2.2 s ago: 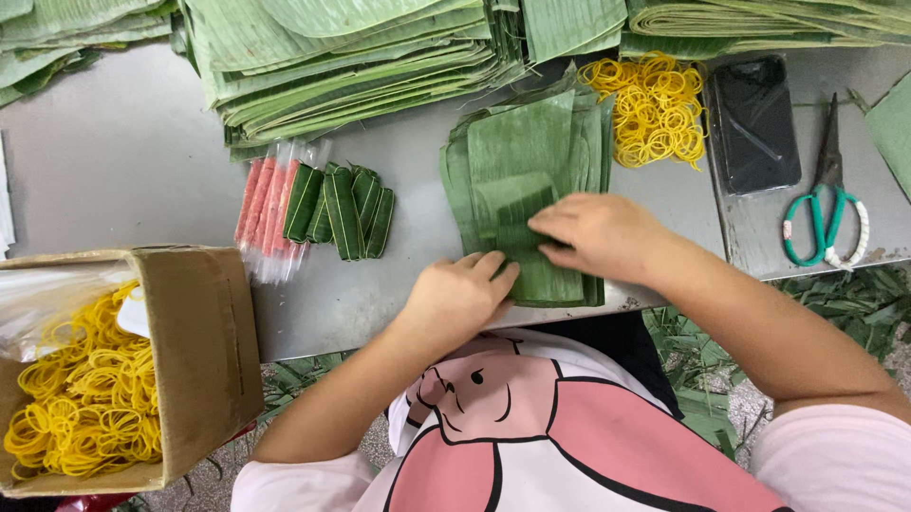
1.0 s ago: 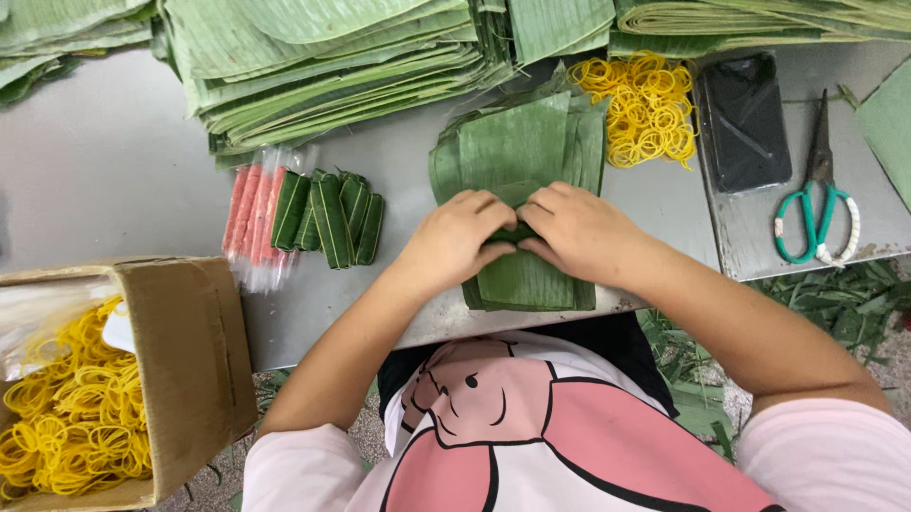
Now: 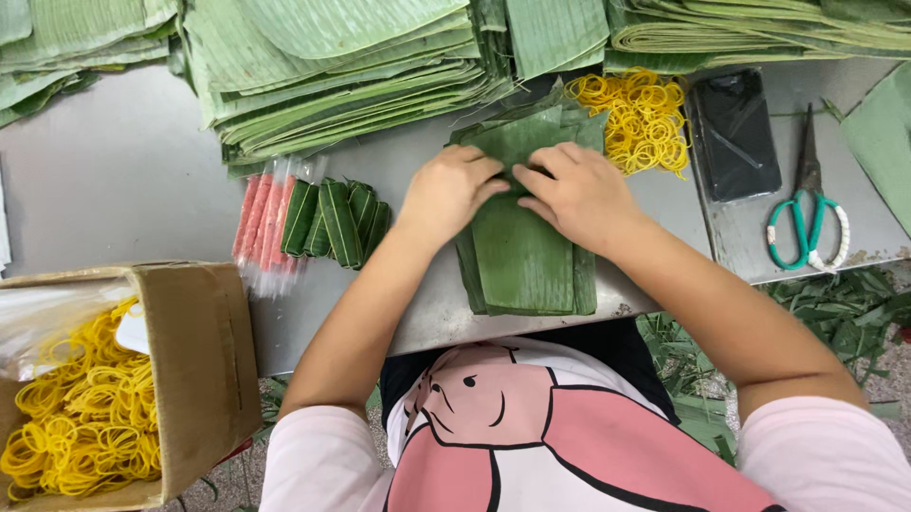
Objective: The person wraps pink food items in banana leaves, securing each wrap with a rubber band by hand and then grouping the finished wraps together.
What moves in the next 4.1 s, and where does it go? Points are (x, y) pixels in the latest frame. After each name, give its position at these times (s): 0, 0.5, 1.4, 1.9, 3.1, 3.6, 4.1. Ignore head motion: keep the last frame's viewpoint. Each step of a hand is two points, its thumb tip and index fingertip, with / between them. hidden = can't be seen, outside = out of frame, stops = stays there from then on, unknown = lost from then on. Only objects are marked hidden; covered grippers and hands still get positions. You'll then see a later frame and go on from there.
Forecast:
rolled banana leaf wrap: (511, 182) (503, 159) (521, 226) (539, 230) (579, 259) (544, 270) (518, 263)
left hand: (505, 193)/(496, 173) (498, 190)/(484, 146) (522, 243)/(525, 193) (535, 290)/(516, 180) (554, 303)/(582, 226) (561, 323)/(525, 224) (535, 322)/(495, 211)
right hand: (528, 204)/(521, 173) (518, 196)/(514, 146) (542, 288)/(519, 219) (544, 289)/(537, 214) (609, 233)/(586, 225) (639, 142)/(645, 130) (658, 140)/(667, 134)

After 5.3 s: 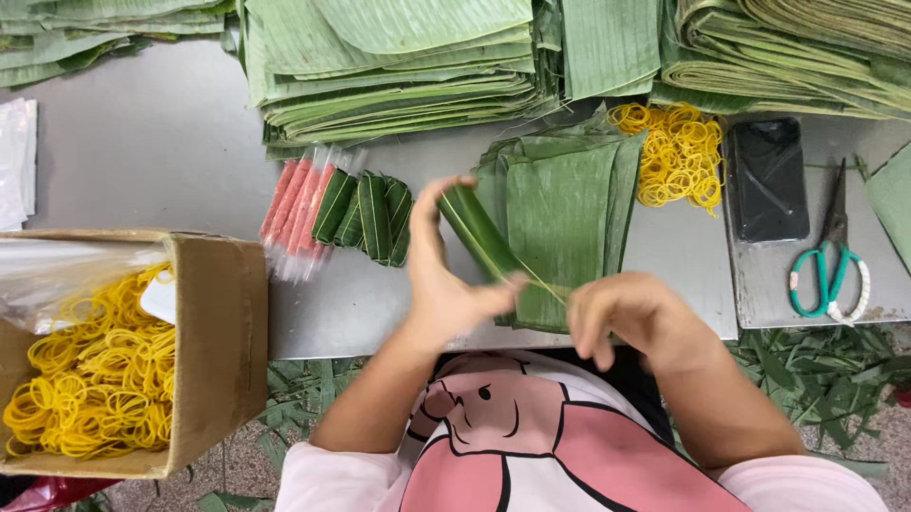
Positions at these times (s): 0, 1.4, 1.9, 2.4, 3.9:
rolled banana leaf wrap: (480, 235) (351, 198) hidden hidden (337, 199)
large banana leaf: (420, 23) (427, 16) (440, 61) (410, 86) (494, 53)
left hand: (513, 274)/(448, 182) (346, 264)/(354, 199) (325, 188)/(357, 140) (339, 181)/(323, 156) (518, 305)/(515, 284)
right hand: (618, 365)/(580, 334) (390, 103)/(386, 56) (468, 173)/(468, 173) (595, 122)/(560, 95) (553, 260)/(551, 241)

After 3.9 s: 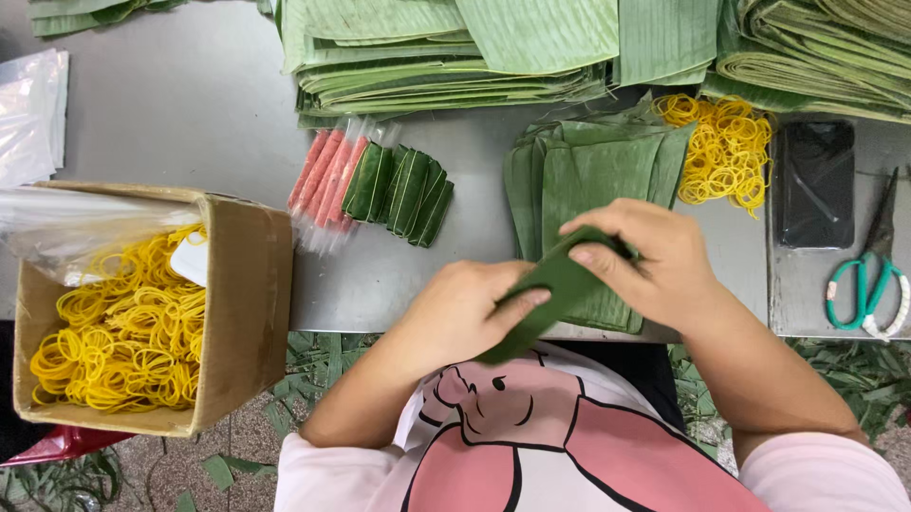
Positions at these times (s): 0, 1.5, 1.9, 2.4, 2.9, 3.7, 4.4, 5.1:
rolled banana leaf wrap: (555, 292) (583, 234) (586, 223) (586, 223) (586, 235) (582, 250) (591, 218) (587, 209)
pink meat stick in plastic: hidden (343, 161) (570, 252) (576, 267) (582, 267) hidden hidden hidden
left hand: (544, 299)/(541, 278) (358, 196)/(326, 161) (548, 248)/(557, 234) (544, 263)/(531, 272) (564, 302)/(573, 267) (579, 270)/(574, 247) (576, 232)/(576, 211) (559, 328)/(574, 299)
right hand: (582, 256)/(582, 237) (579, 303)/(561, 265) (602, 280)/(588, 268) (613, 270)/(629, 287) (603, 310)/(602, 269) (596, 275)/(600, 251) (608, 240)/(604, 210) (600, 233)/(599, 203)

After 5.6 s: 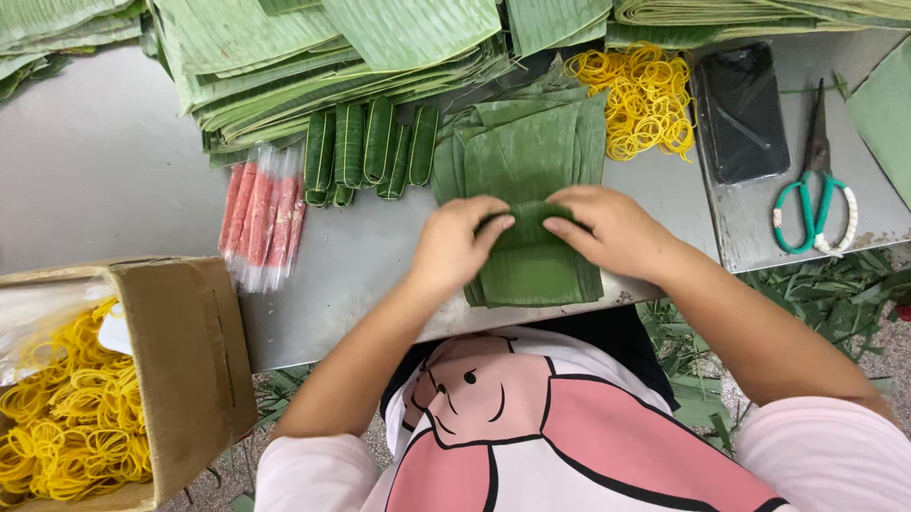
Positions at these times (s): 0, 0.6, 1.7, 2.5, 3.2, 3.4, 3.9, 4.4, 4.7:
rolled banana leaf wrap: (527, 220) (522, 221) (508, 162) (523, 233) (535, 283) (545, 280) (539, 251) (571, 277) (538, 257)
left hand: (510, 222)/(504, 211) (520, 234)/(512, 212) (516, 184)/(494, 141) (530, 265)/(514, 176) (526, 282)/(539, 222) (515, 278)/(553, 242) (538, 309)/(510, 200) (565, 323)/(555, 217) (551, 314)/(518, 210)
right hand: (544, 233)/(548, 215) (538, 238)/(537, 213) (543, 182)/(533, 140) (528, 287)/(519, 204) (530, 302)/(518, 248) (529, 281)/(525, 262) (569, 244)/(554, 207) (572, 224)/(554, 224) (646, 163)/(677, 132)

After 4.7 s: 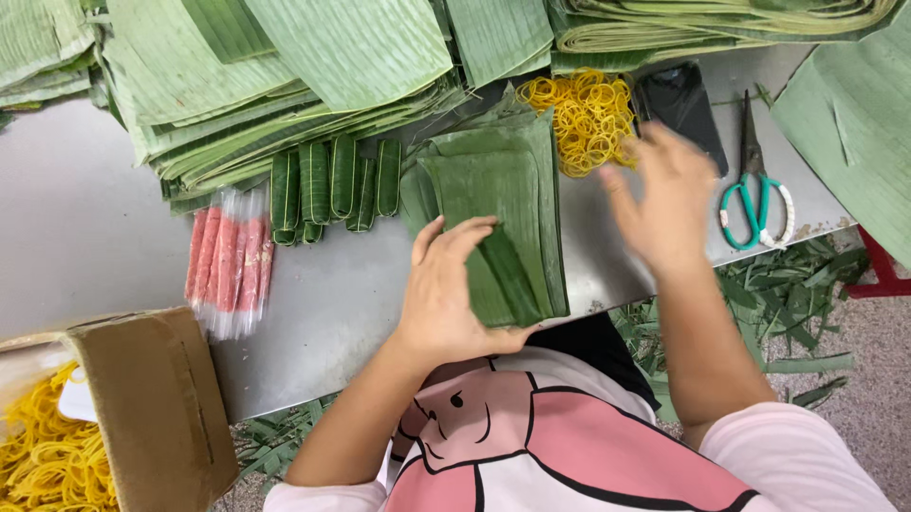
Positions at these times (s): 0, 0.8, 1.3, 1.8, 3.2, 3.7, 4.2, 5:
rolled banana leaf wrap: (508, 273) (513, 268) (485, 263) (439, 236) (304, 209) (287, 202) (267, 194) (267, 194)
large banana leaf: (359, 47) (359, 47) (359, 47) (359, 47) (359, 47) (312, 143) (584, 15) (333, 81)
banana leaf strip: hidden hidden hidden hidden hidden hidden (42, 314) (111, 192)
yellow rubber band: hidden hidden (501, 243) (468, 273) hidden hidden hidden hidden
left hand: (527, 328)/(484, 230) (530, 327)/(489, 215) (504, 309)/(470, 215) (421, 264)/(447, 208) (342, 263)/(272, 178) (307, 187)/(318, 164) (63, 323)/(100, 284) (213, 216)/(234, 195)
right hand: (604, 175)/(629, 144) (582, 208)/(578, 195) (536, 273)/(532, 282) (502, 338)/(497, 311) (447, 94)/(435, 105) (470, 250)/(468, 244) (549, 11)/(527, 7) (443, 257)/(414, 229)

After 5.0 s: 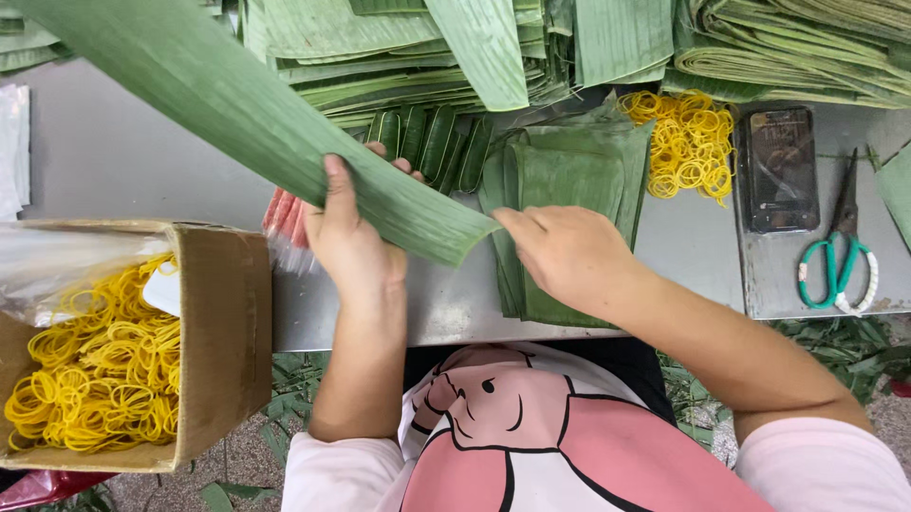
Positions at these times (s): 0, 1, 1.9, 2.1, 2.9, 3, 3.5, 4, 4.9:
pink meat stick in plastic: hidden hidden hidden hidden (538, 245) (551, 249) (564, 270) hidden hidden
banana leaf strip: (256, 121) (592, 318) (650, 239) (589, 189) (568, 222) (568, 222) (576, 237) (571, 244) (575, 214)
left hand: (329, 162)/(348, 147) (546, 222)/(569, 221) (448, 226)/(447, 200) (324, 185)/(305, 171) (507, 239)/(532, 232) (507, 237)/(533, 243) (554, 300)/(549, 267) (549, 266)/(549, 248) (556, 242)/(559, 225)
right hand: (522, 247)/(501, 214) (634, 307)/(600, 259) (707, 254)/(709, 235) (597, 279)/(573, 254) (592, 264)/(582, 278) (604, 255)/(596, 283) (584, 291)/(581, 264) (577, 278)/(577, 259) (581, 238)/(574, 208)

